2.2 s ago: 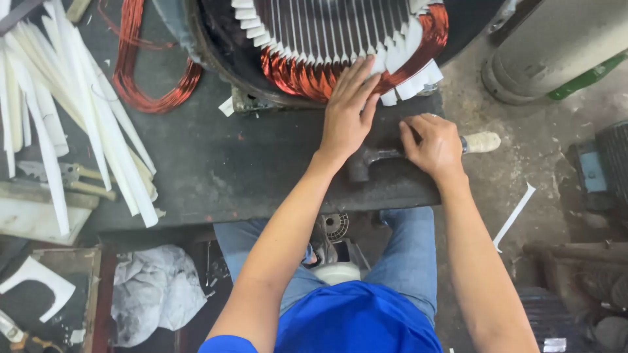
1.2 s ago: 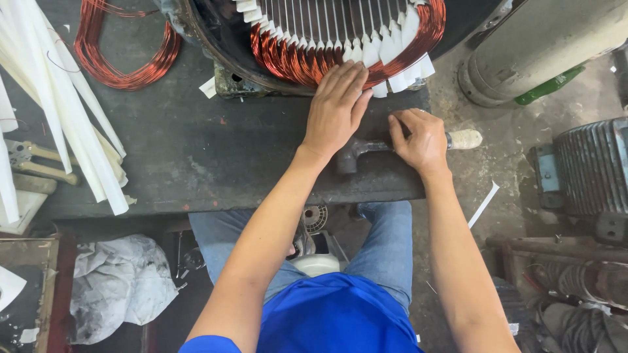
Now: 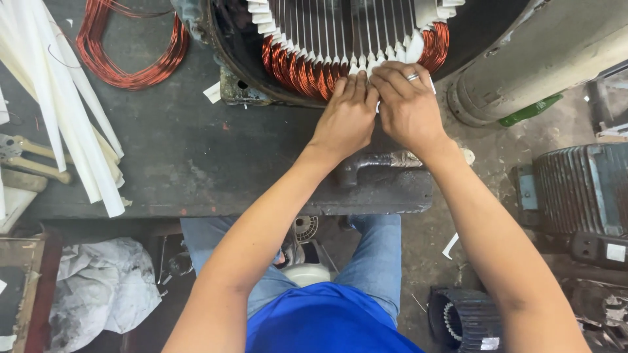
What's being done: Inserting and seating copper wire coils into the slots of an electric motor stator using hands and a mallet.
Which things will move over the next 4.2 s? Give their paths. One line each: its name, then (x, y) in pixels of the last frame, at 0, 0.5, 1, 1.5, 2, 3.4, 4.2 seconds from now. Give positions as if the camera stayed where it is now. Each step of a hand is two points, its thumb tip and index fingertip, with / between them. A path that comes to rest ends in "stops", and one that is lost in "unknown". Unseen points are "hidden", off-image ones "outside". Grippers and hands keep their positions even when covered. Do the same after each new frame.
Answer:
left hand: (363, 112)/(371, 86) (372, 114)/(372, 90) (372, 113)/(373, 89) (372, 113)/(373, 89) (372, 112)/(372, 89) (367, 107)/(367, 84) (359, 113)/(363, 75)
right hand: (386, 93)/(372, 76) (374, 89)/(369, 77) (372, 90)/(369, 77) (372, 89)/(369, 77) (373, 89)/(368, 77) (375, 95)/(371, 77) (373, 94)/(369, 83)

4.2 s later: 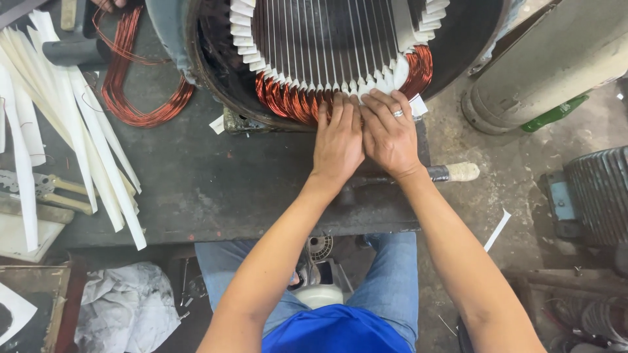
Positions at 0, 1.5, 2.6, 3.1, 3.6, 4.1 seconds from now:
left hand: (354, 134)/(354, 98) (79, 177)/(59, 193) (161, 60)/(162, 61) (138, 21)/(137, 26) (353, 125)/(360, 103) (354, 130)/(356, 103)
right hand: (362, 117)/(358, 107) (352, 126)/(346, 109) stops

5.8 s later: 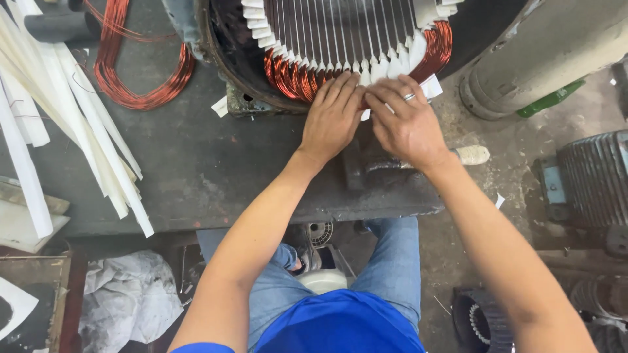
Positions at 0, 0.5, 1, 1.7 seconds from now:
right hand: (368, 111)/(362, 95) (381, 100)/(378, 83) (383, 100)/(378, 84) (389, 99)/(379, 83)

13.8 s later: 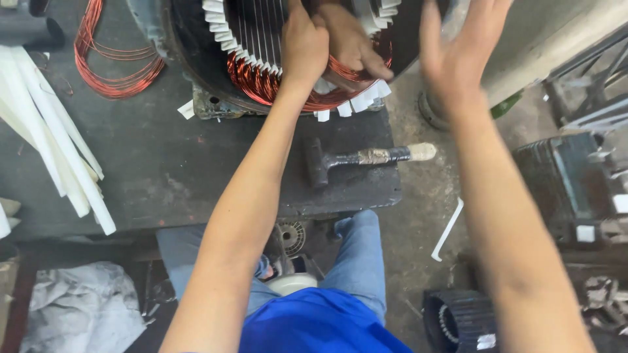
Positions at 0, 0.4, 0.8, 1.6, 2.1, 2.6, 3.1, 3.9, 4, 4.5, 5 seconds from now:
copper wire coil: (345, 72) (345, 65) (345, 45) (347, 52) (350, 58) (346, 61) (343, 59) (335, 70) (333, 74) (333, 75) (350, 83)
white insulation paper guide: hidden hidden hidden (297, 13) (302, 21) (304, 33) (306, 32) (304, 29) (303, 25) (305, 12) (305, 12)
left hand: (313, 23)/outside outside outside/(361, 12) (300, 54)/(301, 35) (309, 52)/(318, 50) (308, 43)/(307, 38) (298, 49)/(306, 52) (331, 95)/(324, 35) (326, 92)/(323, 32) (324, 89)/(324, 34) (335, 74)/(346, 57)
right hand: (427, 23)/outside (368, 48)/(384, 61) (380, 41)/(386, 59) (384, 40)/(389, 63) (384, 43)/(386, 56) (383, 43)/(382, 57) (381, 44)/(384, 66) (377, 48)/(380, 60) stops

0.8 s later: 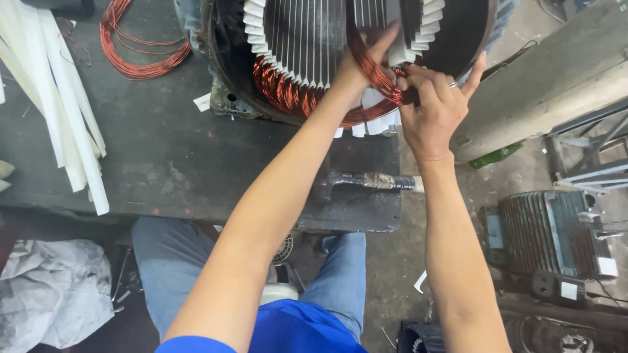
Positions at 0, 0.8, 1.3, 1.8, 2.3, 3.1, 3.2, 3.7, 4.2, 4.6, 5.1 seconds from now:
copper wire coil: (371, 68) (372, 75) (374, 82) (369, 84) (366, 81) (356, 90) (354, 94) (354, 94) (370, 106) (373, 113) (373, 111)
white insulation paper guide: hidden (327, 28) (331, 36) (330, 48) (332, 48) (331, 45) (331, 41) (335, 29) stops
left hand: (397, 24)/(390, 39) (323, 68)/(327, 50) (332, 67)/(342, 67) (333, 58)/(332, 53) (322, 63)/(329, 67) (346, 112)/(350, 54) (342, 109)/(350, 51) (342, 105)/(350, 53) (357, 94)/(369, 80) (376, 129)/(355, 112) (380, 126)/(356, 110)
right hand: (406, 71)/(409, 89) (410, 71)/(411, 93) (410, 73)/(409, 86) (409, 74)/(405, 86) (406, 74)/(406, 95) (401, 77)/(402, 89) (401, 77)/(402, 89) (402, 79)/(402, 90) (399, 80)/(403, 88) (395, 87)/(403, 91) (399, 80)/(400, 95)

